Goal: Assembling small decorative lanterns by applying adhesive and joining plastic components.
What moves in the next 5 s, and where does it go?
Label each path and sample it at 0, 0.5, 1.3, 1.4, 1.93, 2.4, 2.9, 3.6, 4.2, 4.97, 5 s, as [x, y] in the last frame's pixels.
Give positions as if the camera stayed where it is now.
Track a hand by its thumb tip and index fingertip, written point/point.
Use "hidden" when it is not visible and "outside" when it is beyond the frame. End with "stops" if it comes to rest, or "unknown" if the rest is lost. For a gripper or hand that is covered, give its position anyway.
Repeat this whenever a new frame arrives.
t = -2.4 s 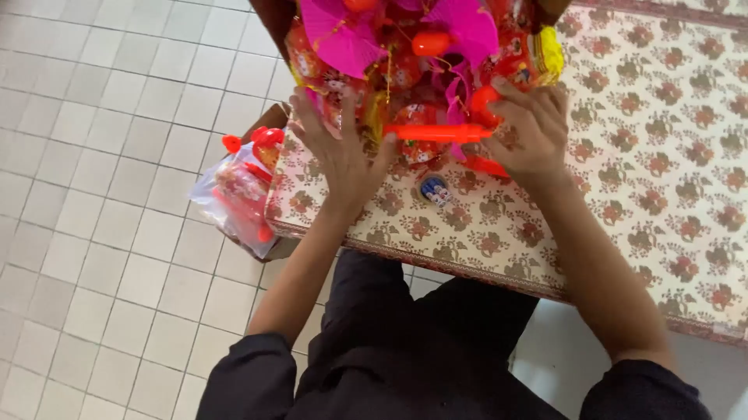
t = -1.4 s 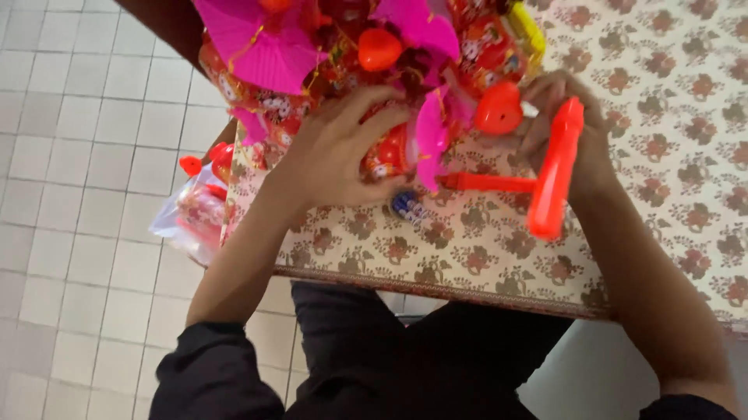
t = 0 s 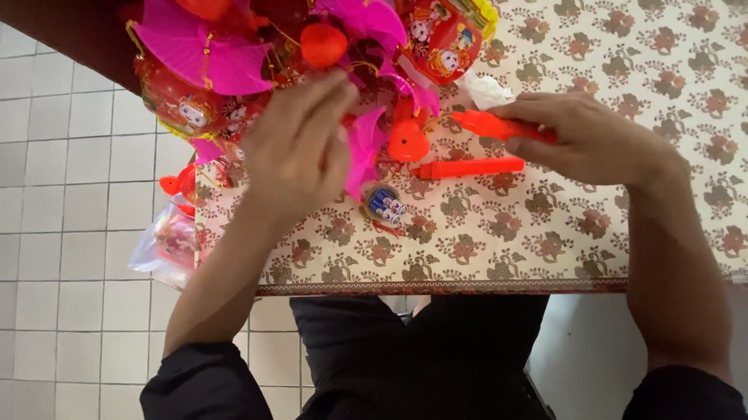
red lantern with pink roof: [356, 152] [308, 118] stops
orange lantern handle tube: [514, 128] [471, 163] [451, 157] [452, 154] [447, 156] [446, 155] [437, 138] [439, 111] [469, 142] [379, 163] [383, 164]
orange handle cap: [470, 120] [426, 165] [410, 158] [409, 154] [402, 156] [407, 155] [409, 135] [413, 108] [378, 93] hidden hidden
blue and white battery: [382, 209] [382, 209] [382, 209] [382, 209] [382, 209] [382, 209] [382, 209] [382, 209] [382, 209] [423, 209] [425, 209]
blue and white battery: [389, 203] [389, 203] [389, 203] [389, 203] [389, 203] [389, 203] [389, 203] [389, 203] [389, 203] [435, 207] [437, 208]
left hand: [325, 109]/[351, 90] [430, 155]/[427, 136] [411, 149]/[416, 143] [416, 153]/[414, 140] [422, 174]/[416, 141] [421, 167]/[418, 133] [408, 128]/[419, 117] [413, 96]/[414, 85] [388, 161]/[408, 145] [397, 189]/[401, 144] [407, 195]/[404, 145]
right hand: [512, 140]/[502, 148] [462, 163]/[452, 150] [463, 153]/[458, 142] [450, 164]/[463, 142] [462, 164]/[465, 140] [450, 165]/[447, 140] [447, 136]/[442, 125] [443, 117]/[440, 68] [473, 145]/[476, 132] [400, 218]/[385, 218] [393, 217]/[388, 218]

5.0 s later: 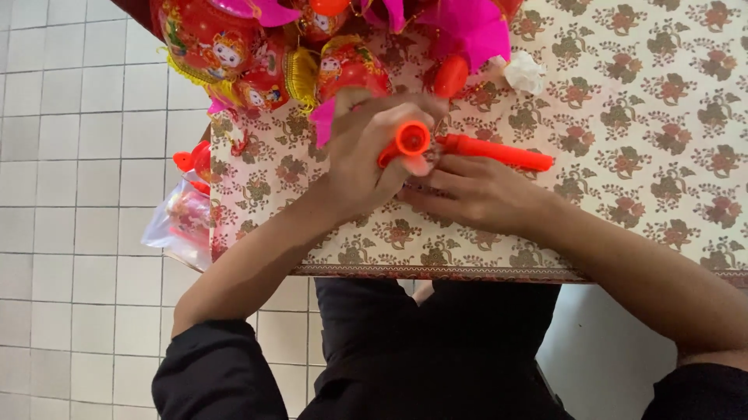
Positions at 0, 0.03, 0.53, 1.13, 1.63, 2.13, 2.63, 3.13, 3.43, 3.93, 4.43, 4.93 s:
orange lantern handle tube: [410, 138] [415, 138] [442, 151] [459, 146] [453, 136] [457, 147] [473, 187] [511, 169] [473, 142] [491, 134] [481, 150] [494, 145]
orange handle cap: hidden hidden hidden hidden hidden hidden hidden [408, 162] [431, 140] [438, 135] [442, 147] [435, 139]
blue and white battery: [455, 192] [457, 192] [489, 189] [489, 162] hidden hidden hidden hidden hidden hidden hidden hidden
blue and white battery: [468, 191] [470, 191] [509, 192] [505, 167] [520, 185] [521, 177] [486, 197] [520, 170] [455, 135] hidden hidden hidden
left hand: [430, 165]/[433, 118] [439, 172]/[437, 119] [427, 158]/[460, 120] [460, 165]/[472, 125] [457, 153]/[467, 116] [458, 165]/[472, 130] [473, 209]/[491, 159] [453, 211]/[431, 155] [440, 153]/[453, 114] [437, 150]/[447, 115] [447, 158]/[455, 124] [447, 152]/[452, 123]
right hand: [423, 199]/[408, 198] [416, 198]/[411, 198] [507, 201]/[518, 184] [497, 171]/[511, 166] [517, 217]/[559, 197] [515, 208]/[551, 205] [475, 198]/[489, 148] [485, 183]/[498, 131] [471, 161]/[473, 121] [506, 137]/[460, 136] [481, 160]/[475, 133] [482, 134]/[477, 134]

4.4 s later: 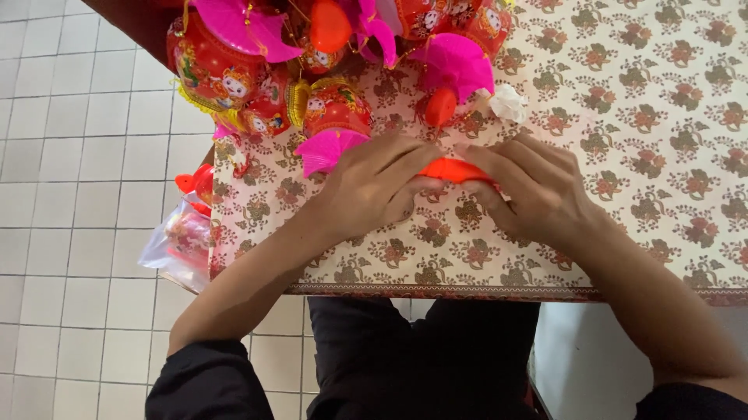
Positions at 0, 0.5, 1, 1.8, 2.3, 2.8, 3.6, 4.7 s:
red lantern with pink roof: [334, 117] [334, 117] [334, 117] [334, 117] [334, 117] [334, 117] [334, 117] [410, 104]
orange lantern handle tube: [470, 173] [482, 168] [468, 172] [478, 170] [480, 178] [469, 170] [460, 171] [561, 103]
orange handle cap: [434, 169] [427, 162] [427, 169] [424, 165] [437, 170] [428, 159] [441, 169] [576, 32]
left hand: [439, 179]/[445, 149] [438, 174]/[443, 148] [439, 183]/[444, 160] [443, 179]/[443, 152] [437, 182]/[443, 157] [432, 172]/[436, 145] [438, 187]/[445, 174] [397, 139]/[384, 82]
right hand: [471, 182]/[464, 157] [471, 158]/[466, 157] [477, 183]/[457, 182] [486, 172]/[458, 157] [457, 194]/[474, 162] [456, 184]/[455, 155] [451, 182]/[455, 158] [578, 94]/[546, 76]

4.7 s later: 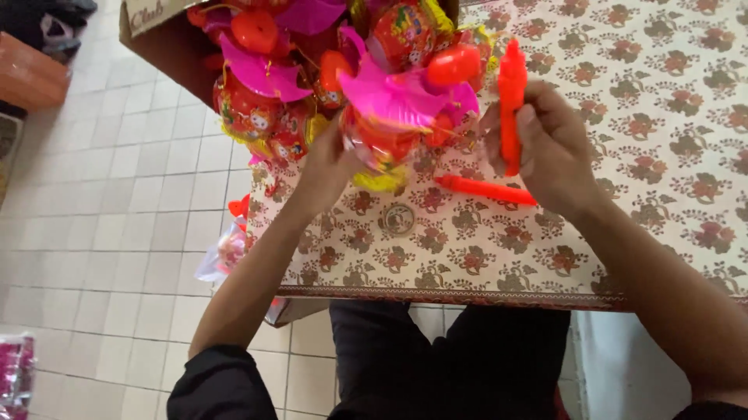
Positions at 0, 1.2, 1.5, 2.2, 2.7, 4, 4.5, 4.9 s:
red lantern with pink roof: [385, 126] [411, 111] [361, 135] [344, 133] stops
orange lantern handle tube: [511, 117] [540, 72] [505, 111] [462, 157] [450, 162] [448, 169] [476, 150] [424, 204]
orange handle cap: [512, 58] [537, 47] [482, 106] [446, 153] [437, 162] hidden [400, 146] [381, 131]
left hand: [376, 155]/[370, 111] [407, 123]/[381, 79] [369, 160]/[354, 103] [455, 161]/[442, 134] [445, 170]/[440, 146] [437, 159]/[420, 166] [413, 149]/[410, 147] [388, 135]/[394, 123]
right hand: [522, 108]/[497, 96] [542, 79]/[522, 74] [529, 107]/[514, 127] [461, 159]/[486, 178] [465, 165]/[477, 176] [436, 177]/[439, 150] [462, 159]/[462, 140] [424, 213]/[396, 212]

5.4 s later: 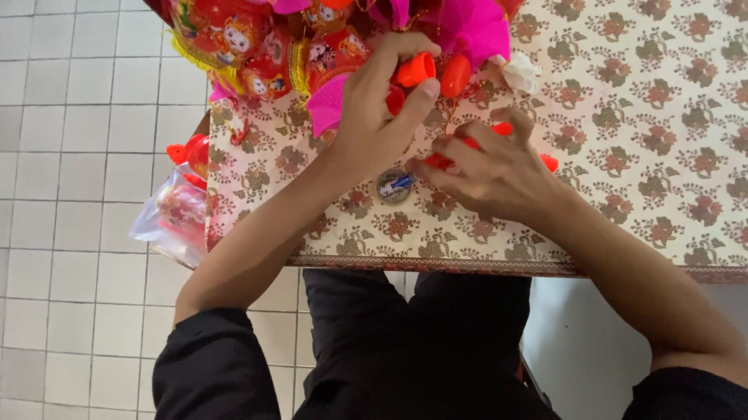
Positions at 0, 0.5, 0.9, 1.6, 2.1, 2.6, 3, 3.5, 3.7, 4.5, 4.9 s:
red lantern with pink roof: [334, 66] [334, 66] [334, 66] [334, 66] [334, 66] [334, 66] [334, 66] [334, 66] [389, 98] [425, 65] [427, 85]
orange lantern handle tube: [470, 145] [465, 152] [458, 150] [523, 107] [492, 125] [492, 107] [493, 112] [482, 137] [542, 88] [530, 64] [512, 64]
orange handle cap: [416, 70] [415, 69] [420, 73] [451, 111] [453, 116] [444, 104] [451, 108] [443, 130] [509, 69] outside hidden
left hand: [430, 79]/[435, 53] [431, 78]/[434, 51] [434, 80]/[439, 60] [464, 122]/[471, 99] [466, 128]/[476, 100] [453, 118]/[457, 92] [465, 122]/[469, 93] [463, 122]/[491, 98] [342, 80]/[394, 27] [380, 57]/[448, 40] [378, 63]/[460, 45]
right hand: [463, 155]/[419, 168] [435, 178]/[410, 172] [425, 176]/[401, 173] [477, 102]/[489, 109] [465, 156]/[483, 103] [478, 123]/[487, 85] [481, 129]/[489, 100] [497, 121]/[473, 130] [567, 76]/[542, 125] [530, 84]/[525, 76] [482, 108]/[500, 98]

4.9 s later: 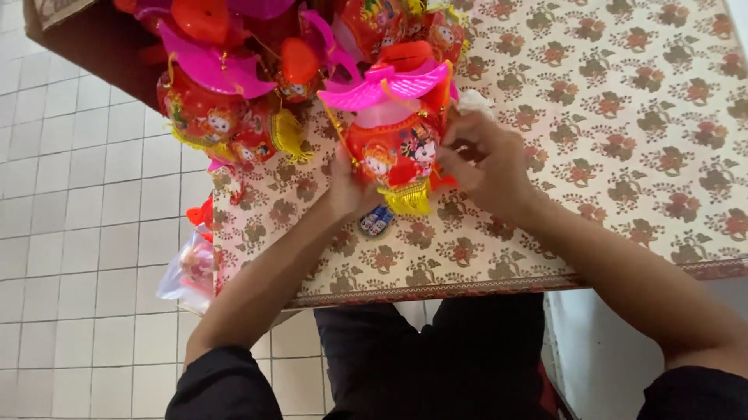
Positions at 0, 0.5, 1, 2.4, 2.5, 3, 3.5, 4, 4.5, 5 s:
red lantern with pink roof: [390, 138] [345, 104] [389, 111] [382, 123] [384, 120] [399, 118] [400, 117] [402, 124] [395, 129] [403, 135]
crumpled white tissue: [472, 103] [474, 107] [532, 57] [421, 148] [416, 155] [451, 124] [450, 136] [473, 130] [450, 141] [471, 113]
left hand: [333, 133]/[402, 107] [327, 136]/[340, 91] [369, 154]/[385, 137] [352, 152]/[363, 100] [357, 163]/[363, 100] [399, 161]/[402, 127] [414, 180]/[399, 139] [399, 178]/[382, 124] [406, 187]/[393, 139] [406, 191]/[391, 171]
right hand: [436, 153]/[450, 142] [466, 108]/[463, 76] [546, 48]/[546, 60] [405, 137]/[396, 77] [394, 160]/[398, 85] [445, 122]/[440, 60] [425, 127]/[426, 95] [444, 136]/[430, 116] [437, 149]/[420, 99] [463, 107]/[435, 131]

